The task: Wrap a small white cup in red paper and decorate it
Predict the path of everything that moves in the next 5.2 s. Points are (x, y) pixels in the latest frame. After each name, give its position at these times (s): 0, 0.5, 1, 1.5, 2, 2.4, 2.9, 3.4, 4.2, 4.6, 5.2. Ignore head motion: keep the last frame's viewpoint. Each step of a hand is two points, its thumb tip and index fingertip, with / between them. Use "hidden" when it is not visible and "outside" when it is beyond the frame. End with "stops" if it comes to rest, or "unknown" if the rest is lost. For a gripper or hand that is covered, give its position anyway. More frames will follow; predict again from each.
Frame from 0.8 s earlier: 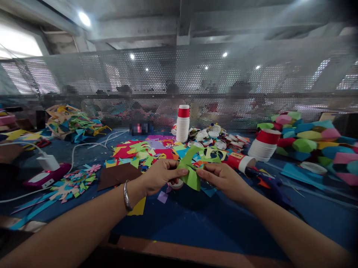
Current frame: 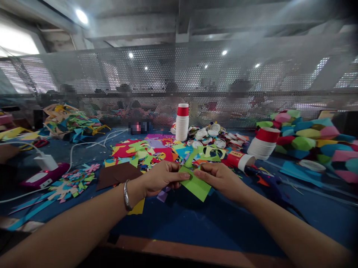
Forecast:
light green paper piece: (195, 183) (192, 177) (197, 166) (190, 166) (187, 169) (191, 168) (189, 168) (190, 171) (186, 169) (186, 170) (177, 162)
small dark scissors: (197, 168) (199, 163) (208, 161) (202, 162) (201, 169) (202, 164) (203, 167) (203, 166) (203, 169) stops
left hand: (191, 176)/(184, 180) (191, 172)/(185, 175) (185, 165)/(184, 167) (188, 161)/(187, 164) (188, 166)/(185, 171) (192, 163)/(194, 173) (193, 173)/(191, 171) (195, 176)/(194, 176) (197, 176)/(191, 179) (197, 177)/(191, 180) (180, 157)/(176, 165)
right hand: (194, 171)/(209, 180) (196, 167)/(204, 177) (200, 162)/(205, 169) (196, 167)/(199, 172) (194, 173)/(193, 172) (195, 170)/(196, 170) (194, 172)/(197, 174) (195, 169)/(198, 170) (194, 172)/(197, 177) (195, 172)/(197, 178) (197, 171)/(200, 176)

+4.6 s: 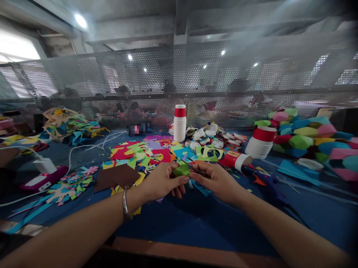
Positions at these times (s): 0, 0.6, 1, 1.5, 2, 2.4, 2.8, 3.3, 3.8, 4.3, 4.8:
light green paper piece: (182, 170) (173, 163) (172, 164) (172, 165) (172, 166) (173, 166) (178, 173) stops
small dark scissors: (197, 170) (195, 169) (193, 172) (193, 173) (193, 174) (192, 176) (194, 182) stops
left hand: (192, 177)/(187, 181) (175, 158)/(171, 166) (176, 159)/(173, 167) (176, 160)/(173, 167) (176, 160)/(173, 168) (177, 162)/(173, 169) (184, 168)/(178, 176) stops
right hand: (190, 173)/(193, 179) (192, 171)/(195, 177) (189, 178)/(195, 179) (190, 180)/(194, 180) (190, 180)/(194, 179) (189, 183)/(194, 183) (187, 186)/(192, 187) stops

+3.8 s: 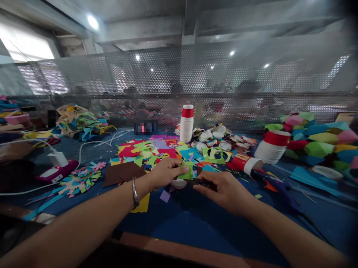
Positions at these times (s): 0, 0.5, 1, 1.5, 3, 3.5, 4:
small dark scissors: (202, 182) (202, 183) (202, 183) (201, 183) (194, 190) (197, 194) (198, 204)
left hand: (192, 169)/(187, 176) (190, 169)/(186, 176) (191, 170)/(187, 177) (191, 168)/(189, 175) (187, 162)/(182, 170) (191, 165)/(182, 170) (196, 177)/(190, 181)
right hand: (195, 187)/(201, 190) (195, 187)/(200, 189) (195, 186)/(201, 189) (193, 186)/(200, 189) (190, 197)/(199, 197) (191, 192)/(200, 193) (198, 174)/(202, 183)

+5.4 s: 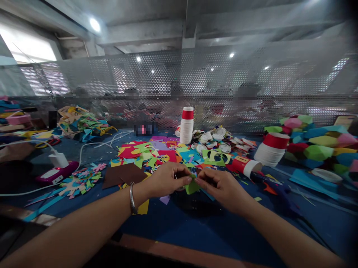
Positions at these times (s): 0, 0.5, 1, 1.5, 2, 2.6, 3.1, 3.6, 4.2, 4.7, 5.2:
light green paper piece: (192, 184) (191, 181) (191, 179) (192, 169) (192, 173) (193, 174) (195, 172) (195, 172) (193, 175) (180, 161) (176, 156)
small dark scissors: (199, 207) (199, 207) (199, 207) (199, 207) (199, 207) (199, 207) (199, 207) (199, 207) (199, 207) (193, 205) (198, 188)
left hand: (192, 180)/(193, 182) (190, 179)/(191, 179) (190, 177)/(189, 178) (192, 168)/(187, 172) (200, 185)/(191, 176) (196, 177)/(190, 181) (196, 177)/(190, 182) (196, 176)/(190, 180) (190, 180)/(192, 182) (181, 164)/(179, 162) (178, 158)/(174, 158)
right hand: (196, 180)/(201, 187) (196, 179)/(201, 186) (198, 177)/(201, 182) (200, 179)/(195, 176) (200, 177)/(201, 179) (199, 176)/(200, 178) (198, 175)/(198, 173) (199, 176)/(200, 178) (199, 181)/(197, 182) (200, 212)/(203, 207) (206, 200)/(202, 197)

